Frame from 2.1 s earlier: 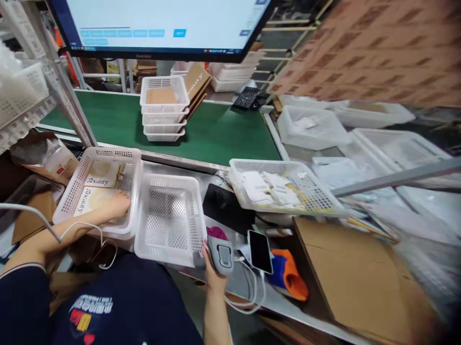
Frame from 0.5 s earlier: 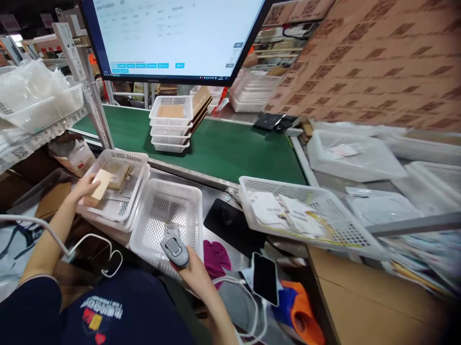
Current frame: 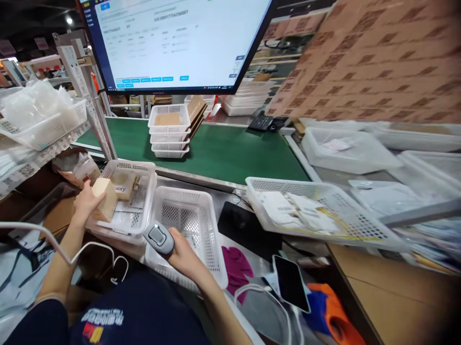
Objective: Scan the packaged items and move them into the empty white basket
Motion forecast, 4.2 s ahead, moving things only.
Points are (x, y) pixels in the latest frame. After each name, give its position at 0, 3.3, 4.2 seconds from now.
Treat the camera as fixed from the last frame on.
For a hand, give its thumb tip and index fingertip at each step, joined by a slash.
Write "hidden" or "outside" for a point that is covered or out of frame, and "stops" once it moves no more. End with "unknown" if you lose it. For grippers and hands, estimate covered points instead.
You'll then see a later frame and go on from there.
gray handheld barcode scanner: (159, 239) (217, 264) (204, 255)
cream and gold beauty box: (104, 199) (184, 248) (184, 248)
small clear plastic packet: hidden (136, 202) (169, 228)
left hand: (104, 193)/(88, 181) (134, 200)/(132, 199) (129, 206)/(131, 200)
right hand: (162, 247)/(165, 244) (202, 269)/(205, 266) (197, 264)/(201, 257)

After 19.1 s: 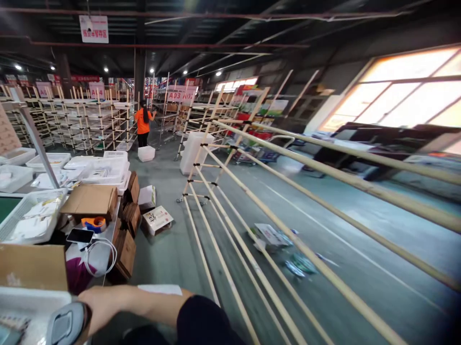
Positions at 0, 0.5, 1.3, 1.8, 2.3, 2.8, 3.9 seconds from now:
gray handheld barcode scanner: (66, 324) outside outside outside (33, 329) outside outside
right hand: outside/(76, 328) outside outside outside outside outside outside

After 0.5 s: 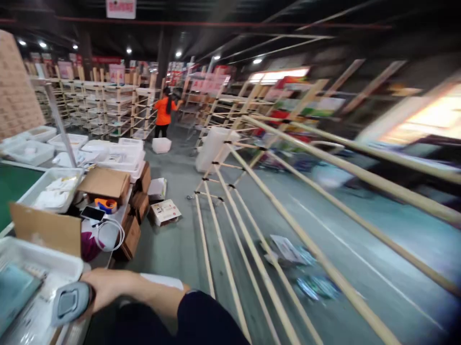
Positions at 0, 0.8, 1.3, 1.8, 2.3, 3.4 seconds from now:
gray handheld barcode scanner: (71, 303) (13, 321) (25, 311) (59, 283) (28, 335) (36, 319)
light blue box: (14, 295) outside outside outside stops
right hand: (86, 331)/(82, 305) outside/(21, 320) (36, 336)/(29, 324) (54, 315)/(48, 296) outside/(33, 334) (38, 333)/(38, 321)

